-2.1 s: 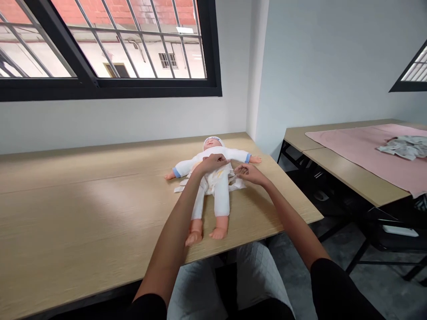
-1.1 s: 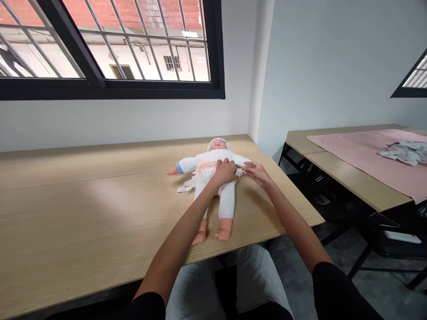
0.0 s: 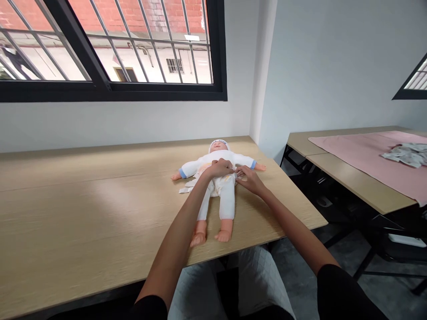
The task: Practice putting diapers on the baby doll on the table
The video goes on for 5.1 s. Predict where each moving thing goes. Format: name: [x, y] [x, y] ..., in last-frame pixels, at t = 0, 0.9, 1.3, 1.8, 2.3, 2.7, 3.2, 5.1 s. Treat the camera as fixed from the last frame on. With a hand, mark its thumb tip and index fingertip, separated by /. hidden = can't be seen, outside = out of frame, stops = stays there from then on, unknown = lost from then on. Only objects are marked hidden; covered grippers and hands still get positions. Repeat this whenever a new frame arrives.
left hand: [234, 171]/[232, 174] [236, 170]/[234, 173] [238, 166]/[235, 171] [239, 174]/[241, 178] [239, 170]/[243, 171] [245, 172]/[242, 170] [245, 170]/[243, 167] unknown
right hand: [237, 179]/[235, 175] [249, 168]/[251, 172] [250, 166]/[250, 170] [252, 166]/[252, 168] [254, 164]/[254, 166] [250, 164]/[252, 166] [248, 164]/[250, 167] [240, 164]/[241, 166]

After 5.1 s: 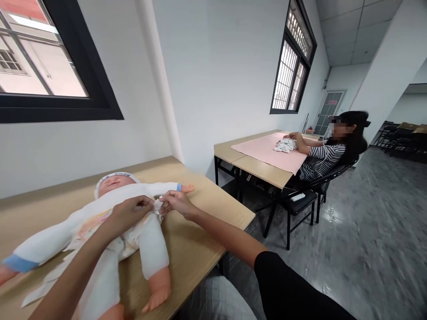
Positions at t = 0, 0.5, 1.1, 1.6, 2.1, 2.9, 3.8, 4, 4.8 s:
white disposable diaper: [123, 231] [119, 236] [123, 237] [122, 238] [123, 239] [122, 240] [126, 230] stops
baby doll in white outfit: [121, 224] [121, 224] [121, 224] [121, 224] [121, 224] [121, 224] [120, 226] [120, 226] [111, 231]
right hand: [157, 200]/[160, 201] [157, 200]/[161, 204] [157, 207]/[164, 208] [160, 203]/[166, 205] [159, 203]/[166, 205] [160, 204]/[166, 206] [156, 193]/[157, 196] [146, 200]/[148, 202] [125, 212]/[130, 207]

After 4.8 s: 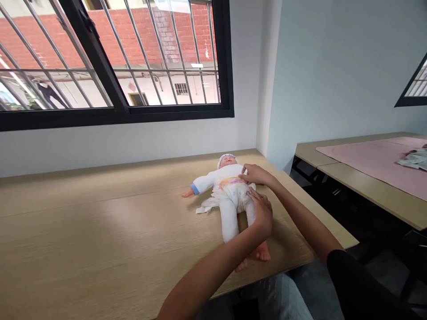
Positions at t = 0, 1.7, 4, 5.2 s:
left hand: [265, 207]/[264, 199] [214, 191]/[218, 195] [204, 209]/[206, 202] [228, 183]/[227, 187]
right hand: [240, 178]/[243, 176] [257, 160]/[255, 164] [210, 197]/[210, 194] [230, 188]/[226, 185]

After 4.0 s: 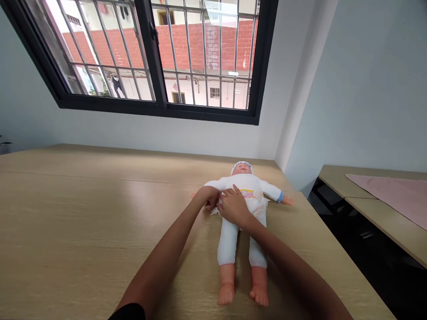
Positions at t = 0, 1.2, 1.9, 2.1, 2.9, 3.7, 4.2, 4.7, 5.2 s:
left hand: [210, 214]/[213, 206] [239, 193]/[238, 197] [246, 196]/[236, 197] [240, 198]/[238, 196] [243, 196]/[241, 192] [241, 196]/[238, 190] [240, 197]/[234, 191] [245, 195]/[236, 191] [244, 194]/[235, 191]
right hand: [218, 203]/[219, 199] [240, 200]/[236, 194] [238, 201]/[238, 193] [237, 202]/[238, 192] [250, 194]/[249, 195] [257, 198]/[255, 192] [254, 197]/[254, 194] [252, 195]/[255, 197] [252, 194]/[252, 195]

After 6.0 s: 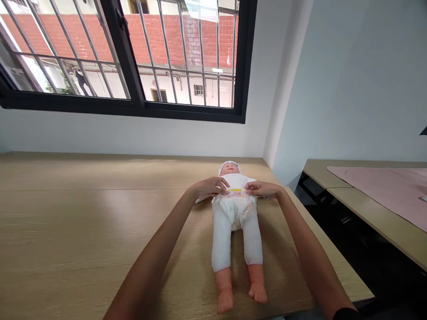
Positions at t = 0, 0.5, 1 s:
left hand: [231, 194]/[229, 189] [227, 200]/[223, 196] [230, 198]/[225, 196]

